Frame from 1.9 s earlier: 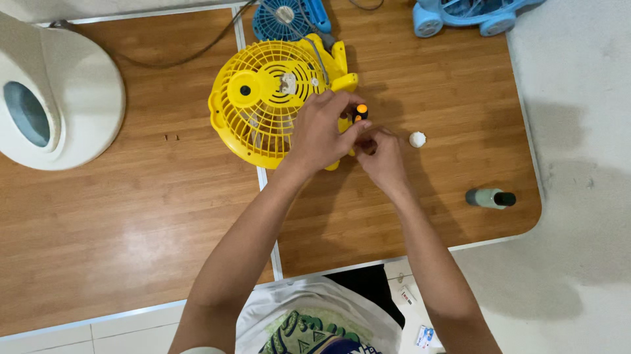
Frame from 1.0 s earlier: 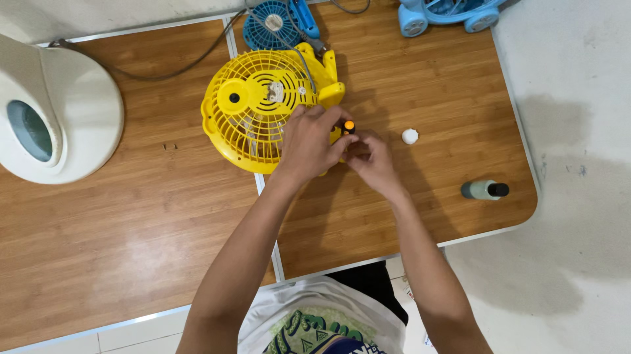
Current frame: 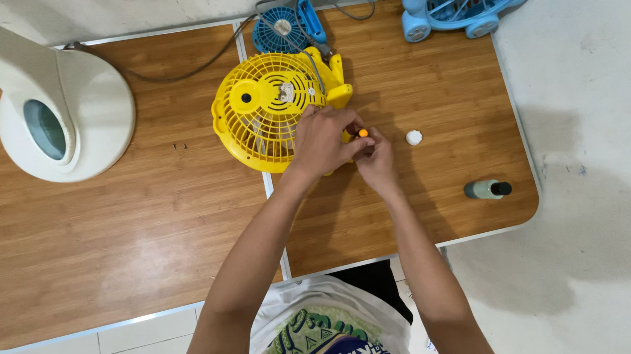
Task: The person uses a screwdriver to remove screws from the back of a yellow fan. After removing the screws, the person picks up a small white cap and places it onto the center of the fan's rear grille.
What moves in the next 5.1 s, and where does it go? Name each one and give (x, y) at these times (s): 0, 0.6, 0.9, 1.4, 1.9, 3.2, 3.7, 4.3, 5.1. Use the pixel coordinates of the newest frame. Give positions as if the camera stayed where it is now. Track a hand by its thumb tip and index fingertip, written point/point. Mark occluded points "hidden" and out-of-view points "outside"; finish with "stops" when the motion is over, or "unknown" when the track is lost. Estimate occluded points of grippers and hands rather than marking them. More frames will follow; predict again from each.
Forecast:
left hand: (369, 143)/(357, 132) (364, 147)/(375, 133) (369, 145)/(358, 134) (358, 145)/(355, 134) (367, 143)/(356, 135) (362, 146)/(368, 135) (367, 146)/(355, 140) (366, 149)/(365, 130) (367, 147)/(356, 142)

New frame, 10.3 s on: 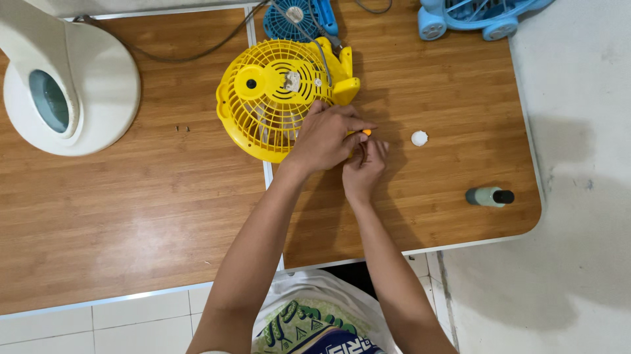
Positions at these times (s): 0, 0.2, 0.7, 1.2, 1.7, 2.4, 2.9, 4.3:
yellow fan: (283, 100) (283, 100) (283, 100) (285, 111) (283, 123) (263, 128) (264, 120) (271, 103)
black and orange screwdriver: (365, 133) (364, 132) (294, 101) (277, 122) (261, 120) (222, 112) (214, 142) (189, 135)
left hand: (364, 139)/(372, 130) (362, 145)/(365, 131) (302, 109)/(300, 94) (284, 125)/(277, 111) (268, 124)/(260, 110) (229, 116)/(220, 103) (255, 142)/(208, 126) (197, 137)/(182, 124)
right hand: (361, 144)/(357, 141) (361, 144)/(359, 133) (359, 116)/(364, 84) (333, 126)/(347, 100) (318, 146)/(336, 127) (286, 159)/(302, 156) (301, 119)/(316, 88) (224, 153)/(221, 143)

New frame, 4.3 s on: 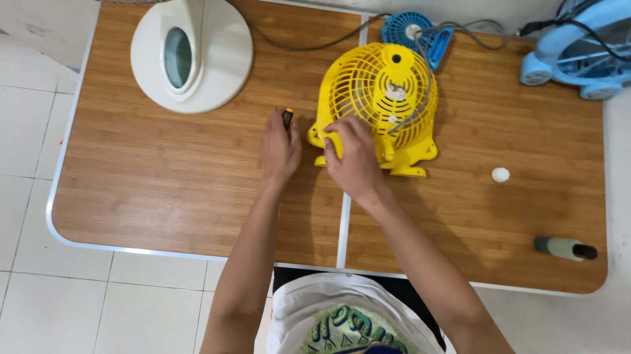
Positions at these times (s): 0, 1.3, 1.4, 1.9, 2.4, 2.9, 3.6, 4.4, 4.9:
black and orange screwdriver: (287, 118) (275, 120) (273, 120) (314, 107) (477, 121) (456, 136) (457, 145) (456, 157) (458, 157)
left hand: (293, 121)/(283, 106) (280, 127)/(272, 117) (279, 127)/(270, 115) (318, 116)/(318, 101) (481, 132)/(482, 106) (457, 147)/(463, 125) (456, 159)/(460, 135) (453, 170)/(461, 152) (453, 168)/(462, 152)
right hand: (328, 141)/(329, 131) (286, 112)/(280, 103) (287, 108)/(282, 99) (364, 106)/(371, 100) (469, 148)/(481, 147) (435, 173)/(439, 166) (431, 176)/(434, 164) (436, 173)/(429, 169) (433, 172)/(427, 166)

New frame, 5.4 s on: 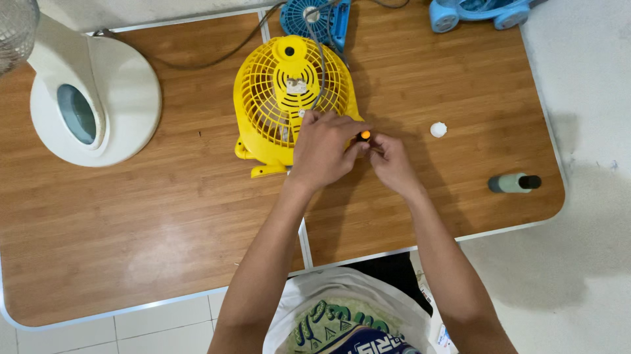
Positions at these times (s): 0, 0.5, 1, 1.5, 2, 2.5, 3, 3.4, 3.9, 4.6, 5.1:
left hand: (364, 147)/(368, 130) (372, 147)/(366, 132) (364, 151)/(370, 137) (374, 151)/(364, 138) (364, 151)/(374, 140) (373, 153)/(359, 141) (368, 156)/(374, 143) (371, 153)/(363, 142) (371, 155)/(375, 144) (368, 152)/(374, 141) (373, 153)/(361, 140)

